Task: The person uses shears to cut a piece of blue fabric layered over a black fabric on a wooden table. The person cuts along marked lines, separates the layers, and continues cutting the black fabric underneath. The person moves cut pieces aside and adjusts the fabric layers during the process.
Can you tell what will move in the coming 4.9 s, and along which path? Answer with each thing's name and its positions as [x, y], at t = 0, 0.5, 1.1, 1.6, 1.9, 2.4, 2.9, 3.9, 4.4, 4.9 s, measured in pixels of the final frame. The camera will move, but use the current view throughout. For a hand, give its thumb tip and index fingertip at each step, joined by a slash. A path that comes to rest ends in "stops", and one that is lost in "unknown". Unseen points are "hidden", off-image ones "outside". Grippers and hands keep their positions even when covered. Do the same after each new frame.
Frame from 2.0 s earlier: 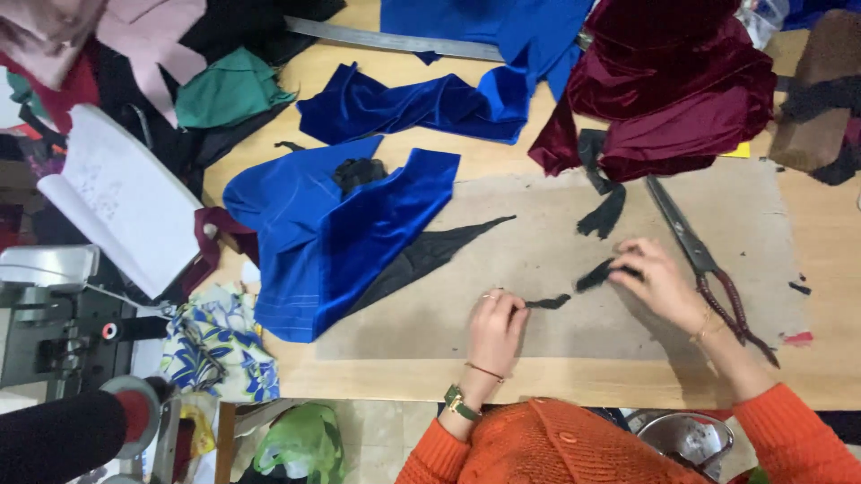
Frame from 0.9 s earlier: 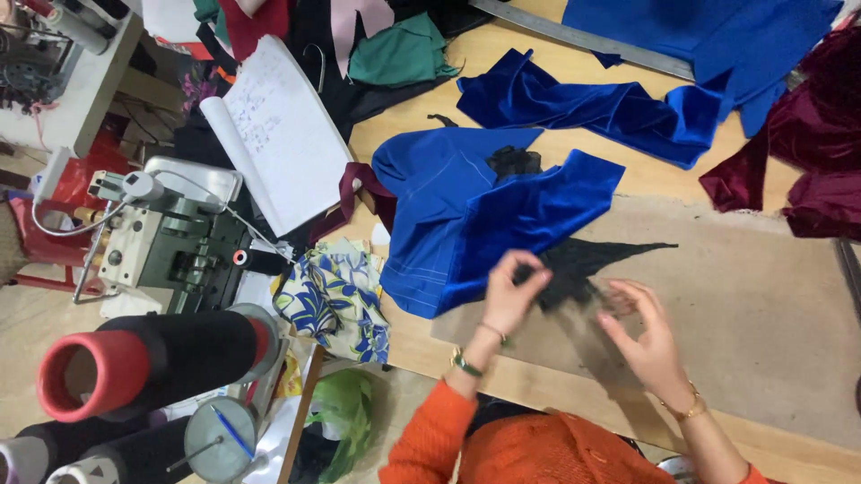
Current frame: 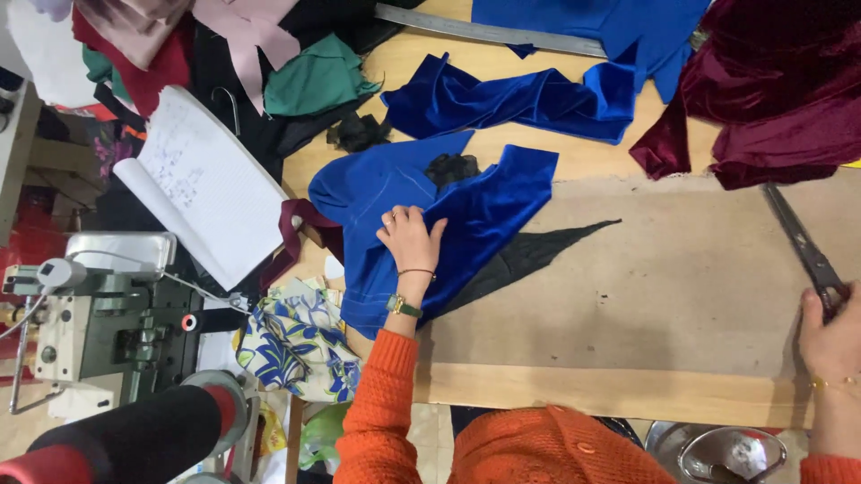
chalk-marked blue fabric panel: [417, 215] [441, 247] [434, 239] [399, 189] [396, 197] stops
large black fabric piece: [522, 255] [522, 255] [522, 255] [522, 255] [477, 257] [575, 299] [707, 309] [646, 187] [609, 251] [604, 259]
large shears with dark red handles: [826, 280] [857, 270] outside stops
left hand: [445, 218]/[419, 217] [536, 337]/[538, 333] [503, 296]/[499, 273] [343, 211]/[330, 195] [483, 266]/[470, 241] [529, 335]/[535, 328] [691, 301]/[683, 287] [568, 223]/[576, 215] [545, 299]/[555, 292] [623, 327]/[614, 311]

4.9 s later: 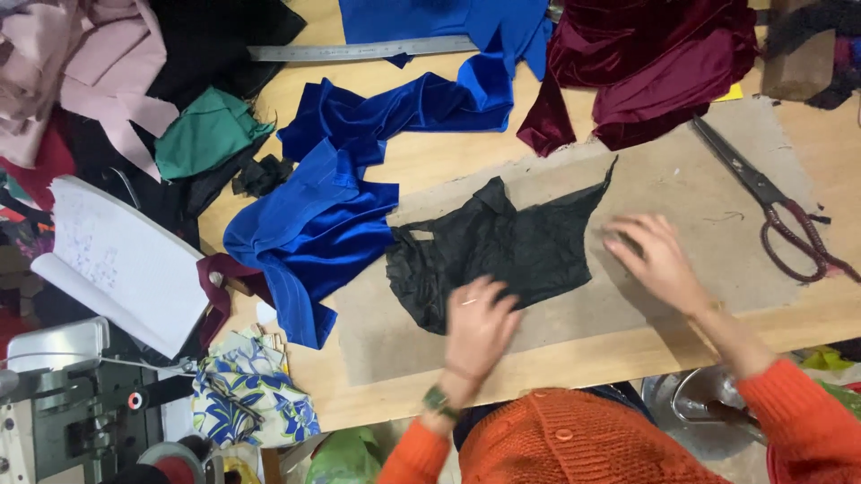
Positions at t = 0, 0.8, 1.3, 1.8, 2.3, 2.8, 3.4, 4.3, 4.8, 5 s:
chalk-marked blue fabric panel: [309, 231] [309, 231] [309, 231] [309, 231] [314, 218] [293, 224] [345, 198] [418, 240] [402, 221] [398, 205]
large black fabric piece: [495, 250] [481, 250] [468, 257] [549, 250] stops
left hand: [523, 311]/[514, 297] [591, 275]/[572, 220] [592, 275]/[540, 210] [380, 202]/[362, 183] [304, 179]/[302, 176] [382, 173]/[384, 156] [304, 221]/[321, 190] [416, 292]/[425, 284] [412, 241]/[419, 226] [397, 209]/[402, 192]
right hand: [606, 242]/[602, 227] [592, 166]/[589, 156] [594, 210]/[602, 167] [634, 248]/[668, 212] [628, 247]/[654, 216] [395, 194]/[378, 153] [498, 105]/[498, 106] [568, 284]/[571, 265] [565, 211]/[568, 219] [570, 152]/[573, 162]

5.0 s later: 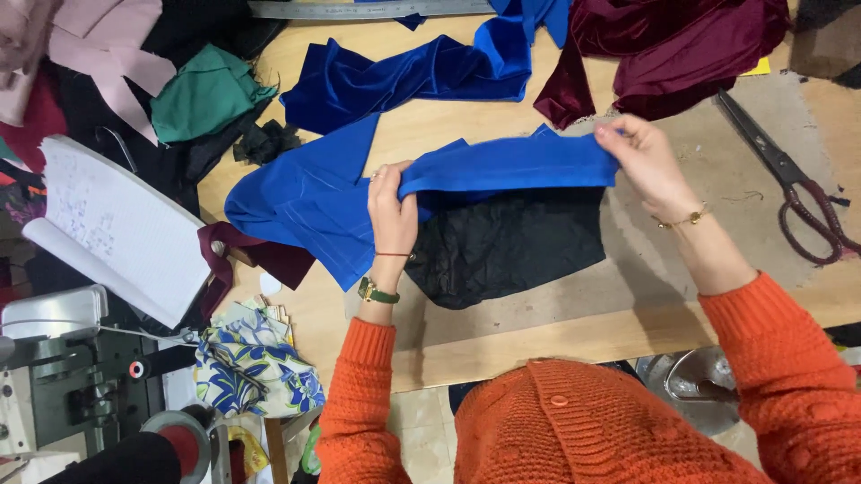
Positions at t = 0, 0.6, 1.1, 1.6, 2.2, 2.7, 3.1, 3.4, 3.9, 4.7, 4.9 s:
chalk-marked blue fabric panel: [410, 181] [427, 234] [424, 231] [419, 235] [417, 236] [418, 237] [420, 235] [418, 243] stops
left hand: [409, 185]/[415, 168] [438, 304]/[439, 281] [442, 310]/[441, 295] [437, 321]/[435, 305] [443, 332]/[437, 311] [542, 294]/[543, 271] [584, 268]/[574, 220] [586, 276]/[570, 224] [583, 273]/[568, 222] [601, 221]/[597, 177] [568, 272]/[561, 238]
right hand: [594, 129]/[597, 140] [578, 271]/[583, 265] [581, 279]/[584, 258] [584, 290]/[583, 267] [586, 291]/[582, 270] [575, 181]/[578, 168] [551, 158]/[555, 152] [560, 195]/[565, 191] [571, 183]/[567, 184] [764, 226]/[787, 193] [796, 242]/[808, 210]

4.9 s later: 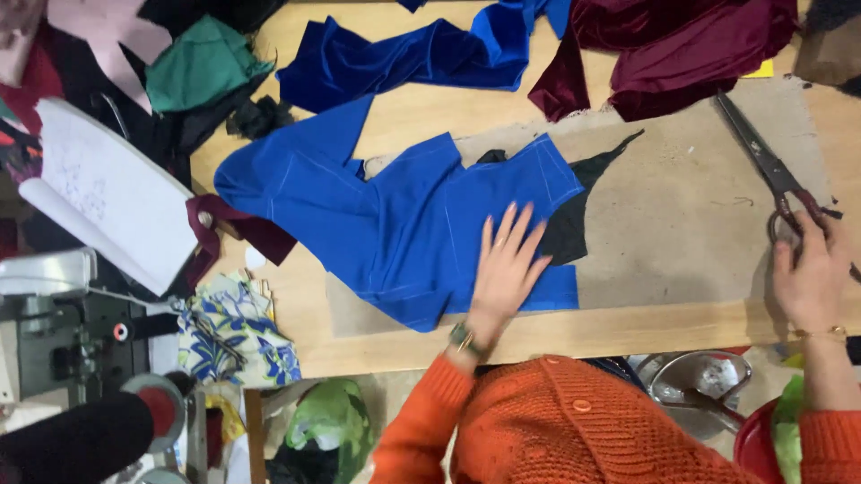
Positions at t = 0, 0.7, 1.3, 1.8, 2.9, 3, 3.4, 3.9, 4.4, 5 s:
large shears with dark red handles: [783, 183] [783, 183] [783, 183] [784, 179] [655, 295] [648, 299] [638, 269] [636, 247] [634, 249] [690, 249]
left hand: [549, 258]/[545, 223] [454, 309]/[455, 303] [471, 321]/[465, 314] [577, 267]/[547, 218] [582, 232]/[571, 228] [564, 224]/[568, 228] [567, 220]/[569, 221] [567, 219]/[568, 222] [566, 219]/[567, 222] [579, 276]/[573, 261]
right hand: [786, 243]/[801, 211] [573, 301]/[569, 296] [588, 299]/[581, 291] [795, 230]/[817, 195] [691, 319]/[652, 321] [682, 319]/[651, 315] [653, 280]/[635, 274] [641, 259]/[645, 284] [634, 261]/[641, 286] [706, 270]/[676, 252]

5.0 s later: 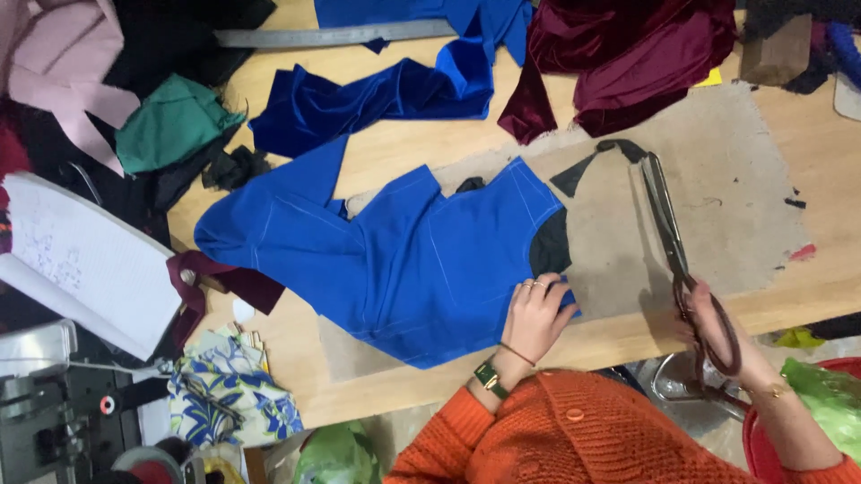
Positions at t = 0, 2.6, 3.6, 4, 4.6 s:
large shears with dark red handles: [678, 266] [590, 385] [571, 382] [562, 381] [539, 369]
left hand: [574, 302]/[567, 288] [516, 324]/[517, 326] [515, 323]/[518, 323] [505, 312]/[506, 311] [486, 292]/[488, 294]
right hand: [698, 288]/[664, 268] [632, 403]/[587, 420] [578, 404]/[582, 376] [572, 395]/[558, 408] [550, 386]/[526, 374]

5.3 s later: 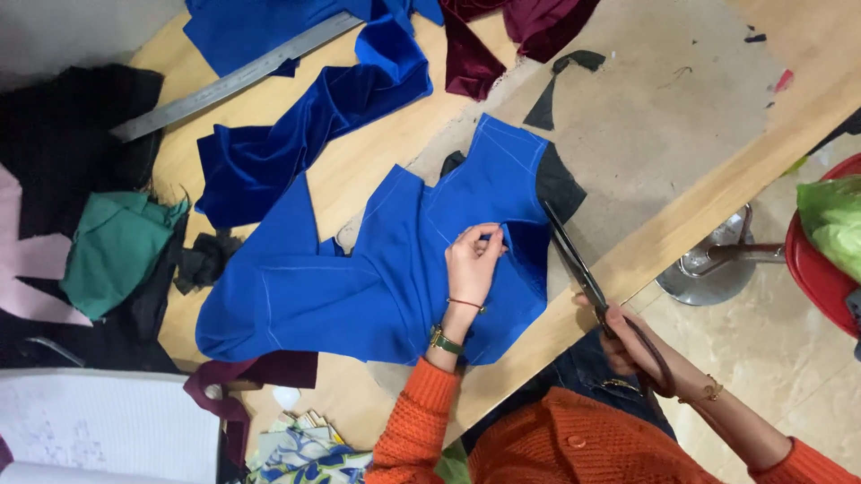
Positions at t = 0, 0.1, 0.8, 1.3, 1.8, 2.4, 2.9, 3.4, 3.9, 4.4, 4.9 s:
large black fabric piece: [558, 184] [558, 184] [558, 184] [558, 184] [558, 184] [505, 219] [506, 214] [503, 214] [502, 212] [503, 214] [526, 221]
large shears with dark red handles: [597, 301] [591, 301] [565, 291] [559, 288] [550, 281] [530, 269] [525, 250] [516, 235] [517, 227] [519, 226] [573, 233]
left hand: [499, 230]/[501, 233] [496, 224]/[497, 227] [479, 187]/[481, 185] [520, 237]/[514, 229] [519, 253]/[518, 252] [492, 231]/[492, 234] [490, 227]/[491, 229] [487, 224]/[488, 227] [483, 224]/[485, 227] [485, 227]/[487, 229] [523, 242]/[522, 242]
right hand: [609, 305]/[570, 299] [603, 306]/[565, 300] [567, 300]/[540, 307] [556, 295]/[535, 301] [551, 285]/[524, 305] [527, 273]/[505, 287] [518, 255]/[497, 274] [511, 238]/[489, 257] [512, 227]/[490, 247] [516, 225]/[493, 246] [587, 229]/[546, 246]

